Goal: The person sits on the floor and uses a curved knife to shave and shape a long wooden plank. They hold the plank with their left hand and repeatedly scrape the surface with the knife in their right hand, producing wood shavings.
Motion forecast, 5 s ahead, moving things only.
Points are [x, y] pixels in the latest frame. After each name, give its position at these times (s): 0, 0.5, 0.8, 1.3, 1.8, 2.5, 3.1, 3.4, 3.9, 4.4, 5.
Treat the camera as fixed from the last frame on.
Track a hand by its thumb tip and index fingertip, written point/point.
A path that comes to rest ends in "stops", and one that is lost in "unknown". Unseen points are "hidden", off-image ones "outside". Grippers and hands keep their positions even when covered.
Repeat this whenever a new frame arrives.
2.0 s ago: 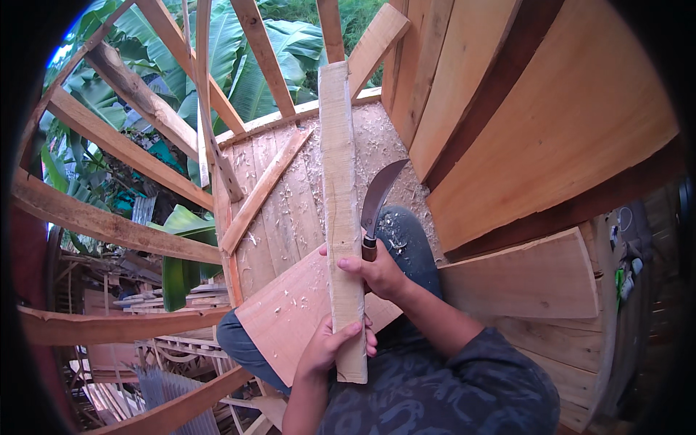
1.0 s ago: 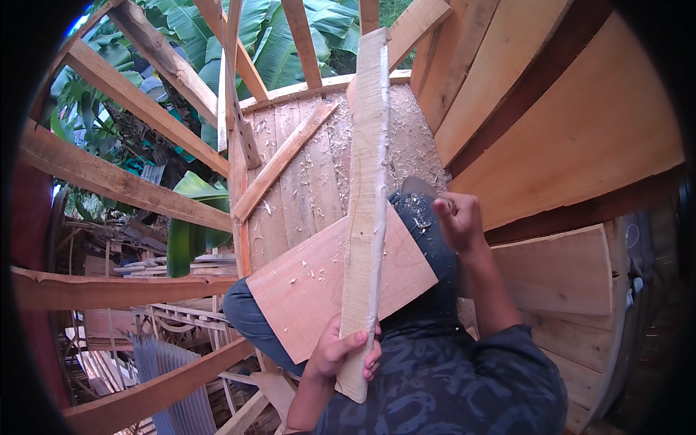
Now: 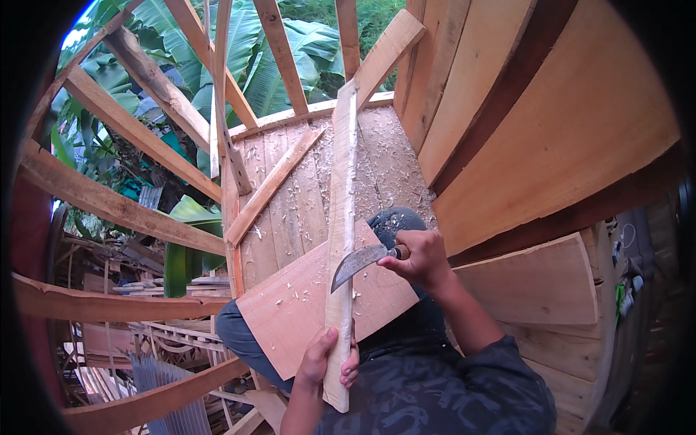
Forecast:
long pale wooden plank: [341, 245] [333, 247] [325, 263] [316, 269] [331, 265] [334, 269] [339, 267] [327, 260] [325, 266] [339, 266] [319, 279]
curved knife: [373, 254] [369, 268] [348, 285] [355, 296] [379, 264] [367, 248] [382, 237] [376, 274] [360, 257] [365, 257] [345, 268]
left hand: [326, 326]/[351, 341] [327, 341]/[355, 349] [353, 349]/[347, 329] [350, 363]/[342, 340] [359, 363]/[354, 337] [369, 359]/[355, 327] [369, 370]/[356, 340] [365, 353]/[340, 320] [359, 354]/[336, 321] [365, 361]/[344, 322] [358, 373]/[336, 334]
right hand: [375, 266]/[408, 256] [368, 283]/[395, 276] [365, 289]/[377, 283] [368, 306]/[374, 291] [380, 288]/[385, 275] [372, 268]/[391, 267] [384, 254]/[393, 264] [383, 287]/[388, 283] [374, 274]/[394, 273] [373, 272]/[395, 271] [360, 282]/[383, 278]

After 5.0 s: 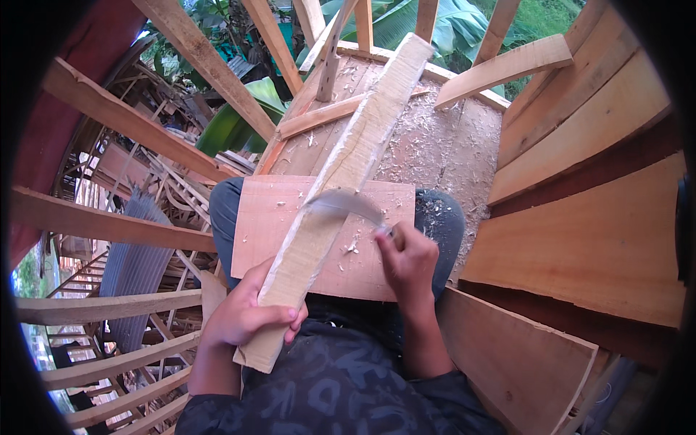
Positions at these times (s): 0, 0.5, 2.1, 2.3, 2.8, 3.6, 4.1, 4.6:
long pale wooden plank: [332, 196] [333, 191] [332, 190] [327, 191] [342, 197] [337, 198] [330, 199] [321, 212]
curved knife: [365, 210] [354, 236] [406, 197] [401, 196] [350, 225] [354, 227] [436, 175] [342, 221]
left hand: [298, 314]/[310, 262] [279, 311]/[298, 260] [272, 310]/[297, 258] [269, 313]/[293, 259] [296, 299]/[300, 263] [311, 277]/[309, 253] [281, 284]/[286, 273] [288, 278]/[293, 270]
right hand: [370, 232]/[394, 246] [359, 271]/[365, 270] [396, 257]/[387, 231] [394, 253]/[387, 228] [364, 273]/[366, 247] [362, 249]/[380, 255] [418, 195]/[428, 219] [345, 233]/[376, 243]

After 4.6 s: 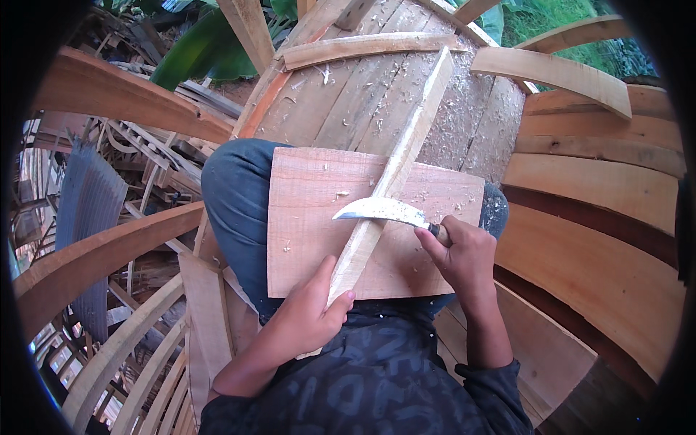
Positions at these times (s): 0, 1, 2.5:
long pale wooden plank: [381, 201] [395, 208] [389, 215]
curved knife: [405, 214] [420, 208] [374, 270]
left hand: [350, 294]/[343, 276] [351, 299]/[343, 280] [339, 318]/[342, 284]
right hand: [414, 234]/[446, 246] [446, 218]/[470, 233] [396, 284]/[419, 280]

